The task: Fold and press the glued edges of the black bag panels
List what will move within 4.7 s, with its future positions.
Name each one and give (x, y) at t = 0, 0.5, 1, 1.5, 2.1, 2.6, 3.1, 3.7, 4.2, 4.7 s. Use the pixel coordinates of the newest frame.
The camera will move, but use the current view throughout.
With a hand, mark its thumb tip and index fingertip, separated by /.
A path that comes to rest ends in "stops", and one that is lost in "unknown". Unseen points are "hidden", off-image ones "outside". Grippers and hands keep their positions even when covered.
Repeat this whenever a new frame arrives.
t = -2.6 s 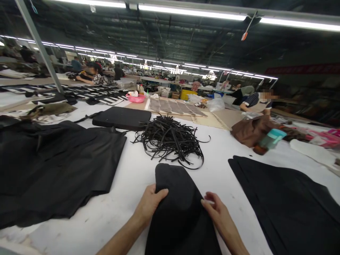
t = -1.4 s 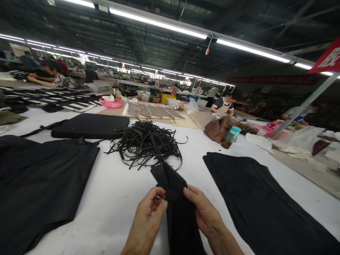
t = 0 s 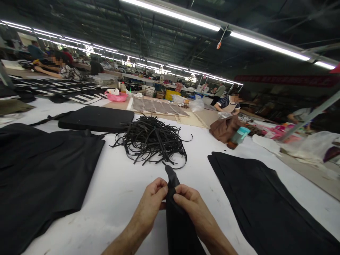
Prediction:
black fabric bag panel with slit: (180, 225) (176, 233) (173, 226) (173, 219) (170, 237) (177, 235) (184, 219) (186, 227) (185, 228) (217, 236)
left hand: (172, 186)/(168, 192) (176, 190)/(173, 193) (167, 187)/(168, 187) (156, 179)/(159, 180) (123, 187)/(123, 184) (138, 188)/(136, 186) (152, 161)/(149, 157) (150, 170)/(149, 168) (146, 172)/(146, 178) (119, 170)/(119, 173)
right hand: (174, 195)/(175, 200) (168, 199)/(178, 206) (177, 190)/(179, 193) (193, 182)/(190, 194) (217, 193)/(220, 207) (216, 198)/(213, 196) (235, 185)/(228, 182) (236, 188)/(230, 190) (239, 194)/(234, 191) (268, 206)/(263, 204)

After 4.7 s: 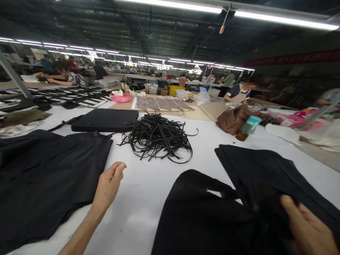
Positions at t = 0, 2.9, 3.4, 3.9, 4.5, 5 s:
black fabric bag panel with slit: (218, 225) (183, 199) (176, 198) (166, 228) (166, 253) (168, 254)
right hand: (273, 196)/(269, 195) (215, 184)/(214, 190) (209, 184)/(208, 185) (231, 189)/(224, 182) outside unknown

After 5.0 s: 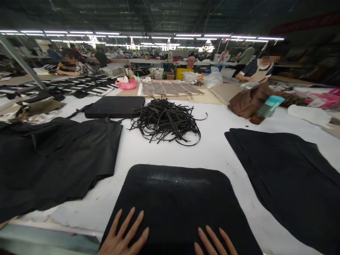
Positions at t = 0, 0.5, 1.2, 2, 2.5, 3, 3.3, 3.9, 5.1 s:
black fabric bag panel with slit: (178, 216) (177, 210) (174, 214) (178, 214) (178, 210) (173, 208) (175, 212) (175, 211) (174, 208)
left hand: (135, 242)/(149, 231) (138, 200)/(146, 196) (165, 166)/(160, 167) (158, 160)/(155, 164) (158, 161)/(154, 165) (144, 161)/(142, 161) (143, 172)/(140, 173) (141, 166)/(139, 161) (141, 161)/(139, 160)

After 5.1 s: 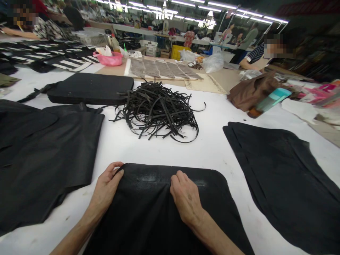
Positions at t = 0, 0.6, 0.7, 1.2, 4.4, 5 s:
black fabric bag panel with slit: (167, 216) (172, 216) (168, 214) (171, 218) (150, 210) (151, 212)
left hand: (127, 168)/(124, 165) (127, 169)/(124, 164) (126, 169)/(123, 165) (129, 180)/(127, 177) (130, 169)/(136, 167) (123, 164)/(136, 172)
right hand: (177, 185)/(173, 188) (220, 167)/(223, 177) (223, 175)/(222, 172) (218, 176)/(221, 183) unknown

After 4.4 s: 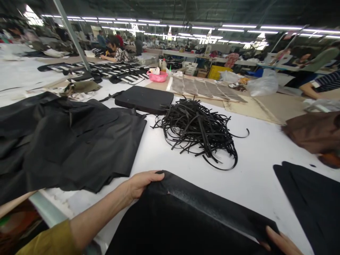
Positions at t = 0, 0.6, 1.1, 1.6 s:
black fabric bag panel with slit: (181, 228) (183, 230) (196, 236) (194, 236)
left hand: (167, 177)/(170, 177) (163, 170)/(171, 182) (168, 186)/(172, 177) (153, 176)/(162, 172)

